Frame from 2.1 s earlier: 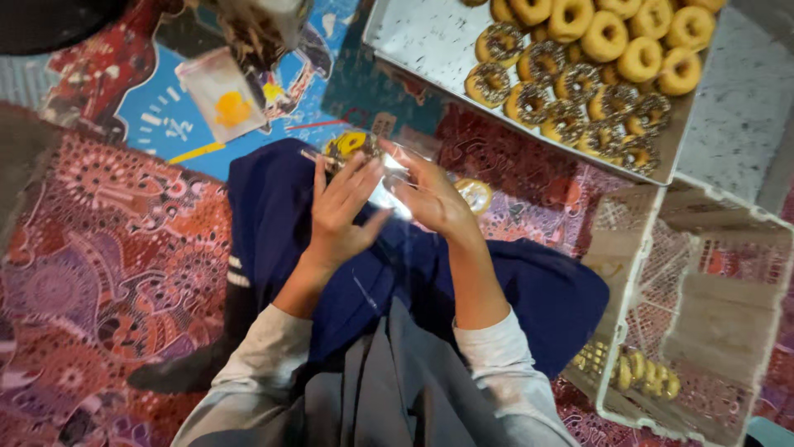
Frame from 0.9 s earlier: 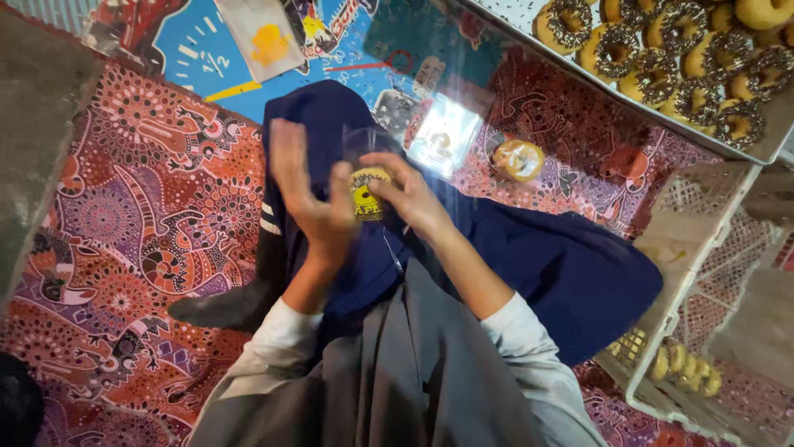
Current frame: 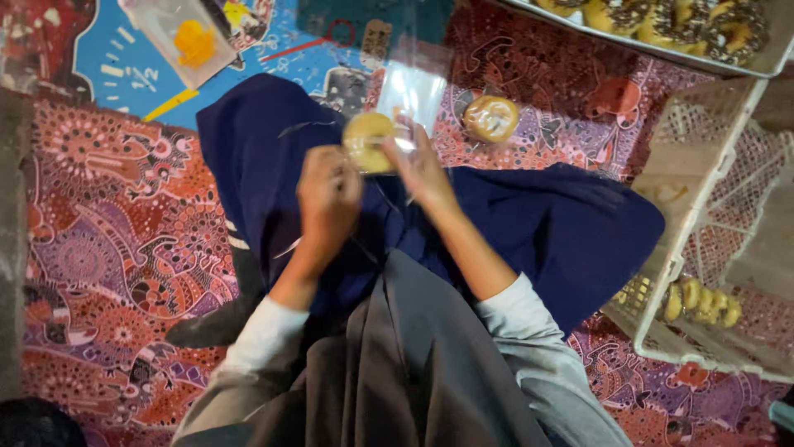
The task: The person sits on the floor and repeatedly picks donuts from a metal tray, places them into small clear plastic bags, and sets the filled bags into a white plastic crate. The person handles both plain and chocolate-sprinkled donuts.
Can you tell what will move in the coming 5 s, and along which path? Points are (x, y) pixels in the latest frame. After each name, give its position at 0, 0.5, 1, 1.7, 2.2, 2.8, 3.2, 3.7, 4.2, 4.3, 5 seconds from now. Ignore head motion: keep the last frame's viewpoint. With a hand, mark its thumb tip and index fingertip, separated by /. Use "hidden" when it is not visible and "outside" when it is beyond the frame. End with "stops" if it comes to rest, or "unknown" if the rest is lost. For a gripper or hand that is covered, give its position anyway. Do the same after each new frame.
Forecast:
bagged donut: (491, 119) (473, 106) (502, 143) hidden hidden hidden hidden hidden hidden hidden hidden
chocolate-sprinkled donut: (370, 142) (475, 91) (507, 110) hidden hidden hidden hidden hidden hidden hidden hidden
clear plastic bag with yellow logo: (372, 144) (475, 91) (508, 108) hidden hidden hidden hidden hidden hidden hidden hidden
chocolate-sprinkled donut: outside outside outside outside outside outside outside (393, 28) (372, 29) (345, 66) (312, 161)
clear plastic bag with yellow logo: (412, 93) (412, 93) (412, 93) (408, 98) (445, 96) (404, 28) (349, 23) (345, 5) outside (331, 53) (304, 154)
left hand: (356, 167)/(352, 167) (463, 110)/(460, 108) (475, 136)/(478, 123) (397, 84)/(405, 78) (448, 107)/(439, 61) (408, 39)/(387, 3) (301, 1)/outside outside (408, 101)/(365, 31) (359, 111)/(346, 80) (275, 155)/(279, 141)
right hand: (395, 141)/(399, 126) (482, 93)/(490, 70) (514, 129)/(519, 94) (730, 251)/(736, 250) (471, 102)/(467, 90) (434, 89)/(427, 64) outside (392, 67)/(410, 9) (391, 57)/outside (372, 87)/(371, 37) (308, 109)/(297, 89)

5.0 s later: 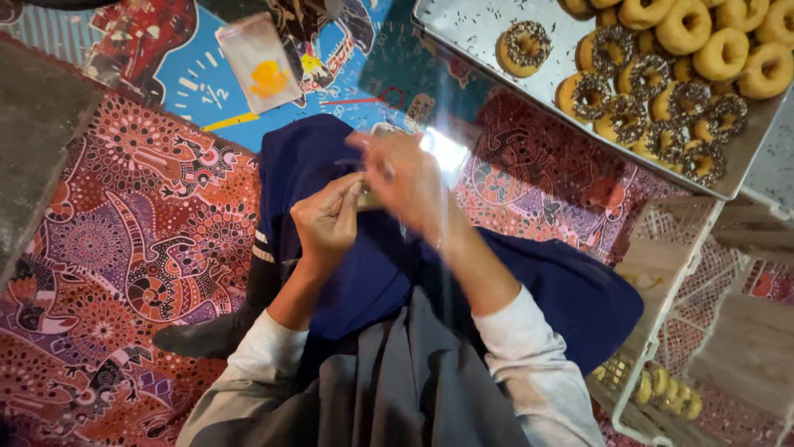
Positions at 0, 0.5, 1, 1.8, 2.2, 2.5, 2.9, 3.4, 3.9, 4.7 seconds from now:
chocolate-sprinkled donut: (368, 196) (327, 198) (326, 197) (472, 186) (504, 191) stops
clear plastic bag with yellow logo: (366, 189) (323, 182) (323, 182) (471, 186) (504, 191) stops
clear plastic bag with yellow logo: (444, 149) (444, 149) (444, 149) (464, 175) (472, 175) (484, 169) (494, 153) (527, 150) (510, 98) (429, 88)
left hand: (348, 183)/(354, 172) (288, 168)/(296, 150) (289, 159)/(297, 165) (451, 163)/(456, 149) (447, 165)/(443, 161) (469, 160)/(469, 156) (487, 118)/(492, 112) (473, 135)/(480, 129) (483, 134)/(471, 99) (384, 67)/(413, 66)
right hand: (382, 153)/(380, 136) (369, 194)/(357, 183) (340, 147)/(339, 151) (512, 175)/(504, 178) (487, 149)/(503, 139) (473, 146)/(474, 132) (489, 140)/(486, 127) (536, 141)/(546, 119) (498, 137)/(516, 100) (518, 73)/(569, 37)

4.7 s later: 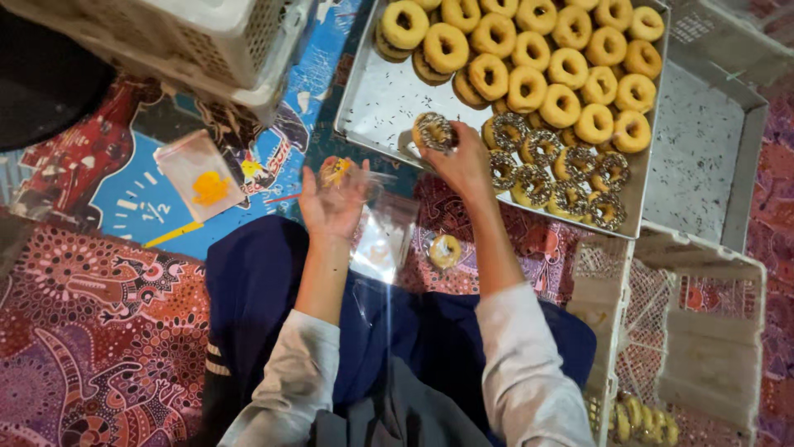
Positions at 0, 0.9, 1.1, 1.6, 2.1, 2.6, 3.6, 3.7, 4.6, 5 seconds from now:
chocolate-sprinkled donut: (434, 133) (329, 262) (302, 309) (308, 303) (310, 303) (294, 328) (439, 255) (434, 253) (447, 251) (447, 251)
clear plastic bag with yellow logo: (344, 180) (328, 265) (302, 310) (314, 298) (310, 302) (292, 312) (436, 255) (433, 252) (445, 250) (445, 250)
clear plastic bag with yellow logo: hidden hidden (330, 268) (330, 268) (330, 268) (330, 268) (337, 230) (335, 220) (440, 200) (372, 194)
left hand: (302, 167)/(328, 162) (326, 289)/(330, 280) (276, 300)/(285, 296) (288, 309)/(294, 299) (289, 306)/(292, 296) (237, 311)/(255, 299) (348, 217)/(342, 196) (348, 211)/(346, 203) (424, 232)/(414, 205) (331, 172)/(343, 174)
right hand: (418, 155)/(452, 122) (341, 288)/(337, 258) (314, 317)/(315, 301) (330, 264)/(323, 243) (325, 264)/(321, 240) (308, 299)/(292, 295) (459, 242)/(464, 235) (448, 239)/(467, 230) (426, 233)/(432, 204) (476, 144)/(518, 134)

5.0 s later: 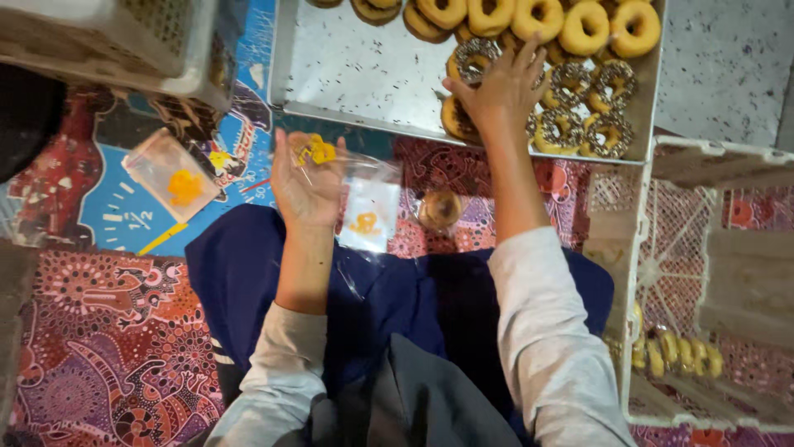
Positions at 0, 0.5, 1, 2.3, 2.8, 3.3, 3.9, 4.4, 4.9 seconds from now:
chocolate-sprinkled donut: (438, 214) (438, 214) (438, 214) (438, 214) (438, 214) (438, 214) (438, 214) (448, 211) (508, 246)
clear plastic bag with yellow logo: (438, 214) (438, 214) (438, 214) (438, 214) (438, 214) (438, 214) (438, 214) (448, 211) (508, 246)
chocolate-sprinkled donut: (439, 206) (439, 206) (439, 206) (439, 206) (439, 206) (439, 206) (439, 206) (450, 205) (516, 230)
clear plastic bag with yellow logo: (439, 206) (439, 206) (439, 206) (439, 206) (439, 206) (439, 206) (439, 206) (450, 205) (518, 230)
chocolate-sprinkled donut: (474, 62) (345, 184) (359, 207) (264, 317) (263, 296) (280, 296) (356, 247) (450, 197) (519, 212)
clear plastic bag with yellow logo: (325, 159) (287, 157) (298, 179) (238, 331) (233, 307) (260, 296) (357, 251) (453, 197) (527, 212)
left hand: (281, 141)/(296, 141) (241, 152)/(270, 133) (236, 157)/(261, 133) (241, 295)/(247, 282) (240, 300)/(241, 286) (233, 289)/(246, 283) (338, 261)/(332, 265) (437, 204)/(430, 199) (474, 238)/(474, 213)
right hand: (448, 81)/(498, 60) (348, 207)/(355, 156) (345, 230)/(357, 189) (251, 317)/(241, 308) (318, 293)/(307, 254) (286, 264)/(279, 262) (372, 238)/(371, 238) (455, 204)/(471, 198) (531, 244)/(529, 220)

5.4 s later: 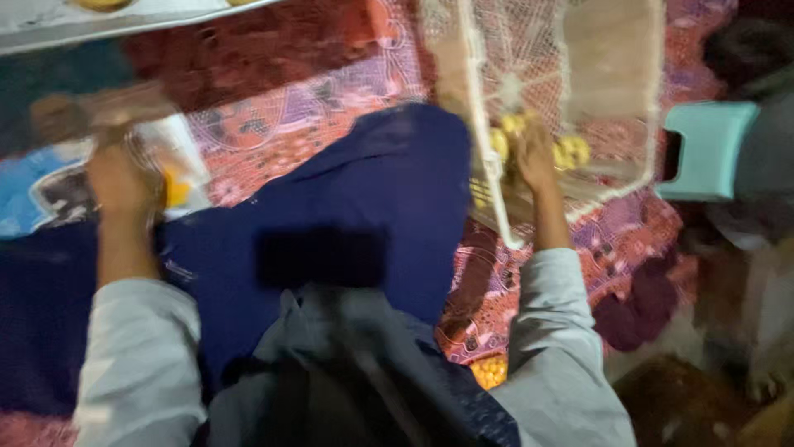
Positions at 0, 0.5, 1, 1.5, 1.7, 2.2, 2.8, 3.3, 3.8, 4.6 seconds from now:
chocolate-sprinkled donut: outside outside outside outside outside outside outside (7, 140) outside outside
clear plastic bag with yellow logo: (164, 161) (167, 152) (178, 142) (89, 146) (99, 138) (56, 51) outside outside outside outside
left hand: (146, 148)/(138, 138) (145, 148)/(143, 150) (185, 132)/(180, 115) (115, 143)/(37, 111) (102, 124)/(54, 102) (60, 39)/outside outside outside outside outside
right hand: (523, 135)/(534, 119) (511, 171)/(519, 167) (445, 146)/(441, 129) (161, 136)/(119, 116) (115, 156)/(72, 127) (61, 119)/(8, 73) outside (42, 147)/(1, 93) outside outside

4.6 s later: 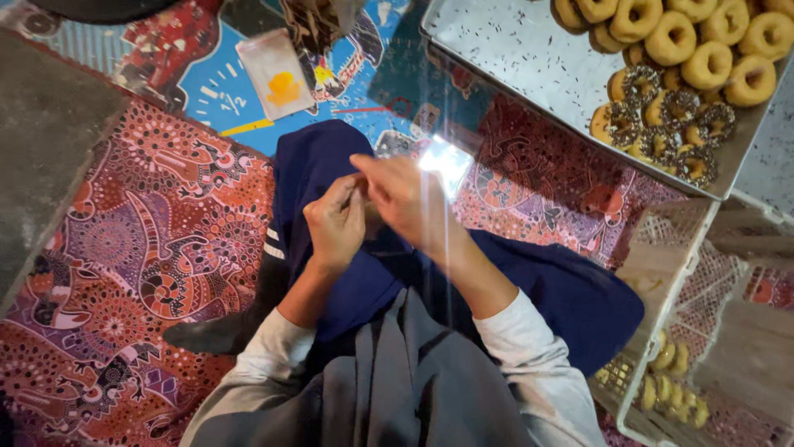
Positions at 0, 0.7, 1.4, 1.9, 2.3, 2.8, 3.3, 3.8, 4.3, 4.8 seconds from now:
chocolate-sprinkled donut: (370, 214) (354, 202) (432, 184) hidden hidden hidden (498, 203) stops
clear plastic bag with yellow logo: (367, 201) (356, 189) (432, 186) hidden hidden hidden (499, 204) stops
chocolate-sprinkled donut: (635, 86) (635, 86) (635, 86) (635, 86) (635, 86) (635, 86) (588, 65) (460, 108) (426, 150) (378, 208)
clear plastic bag with yellow logo: (443, 165) (443, 165) (443, 165) (445, 181) (470, 156) (467, 118) (422, 121) (431, 85) (410, 145) (372, 203)
left hand: (357, 184)/(363, 176) (310, 173)/(337, 173) (417, 195)/(410, 197) (444, 176)/(449, 173) (459, 134)/(460, 102) (471, 108)/(460, 89) (393, 99)/(416, 99) (419, 89)/(446, 79) (419, 174)/(420, 162) (358, 189)/(366, 178)
right hand: (379, 180)/(369, 158) (376, 187)/(369, 178) (447, 190)/(453, 183) (483, 177)/(499, 171) (494, 157)/(508, 134) (477, 160)/(486, 138) (555, 91)/(602, 69) (455, 139)/(482, 96) (439, 173)/(437, 144) (378, 194)/(376, 182)

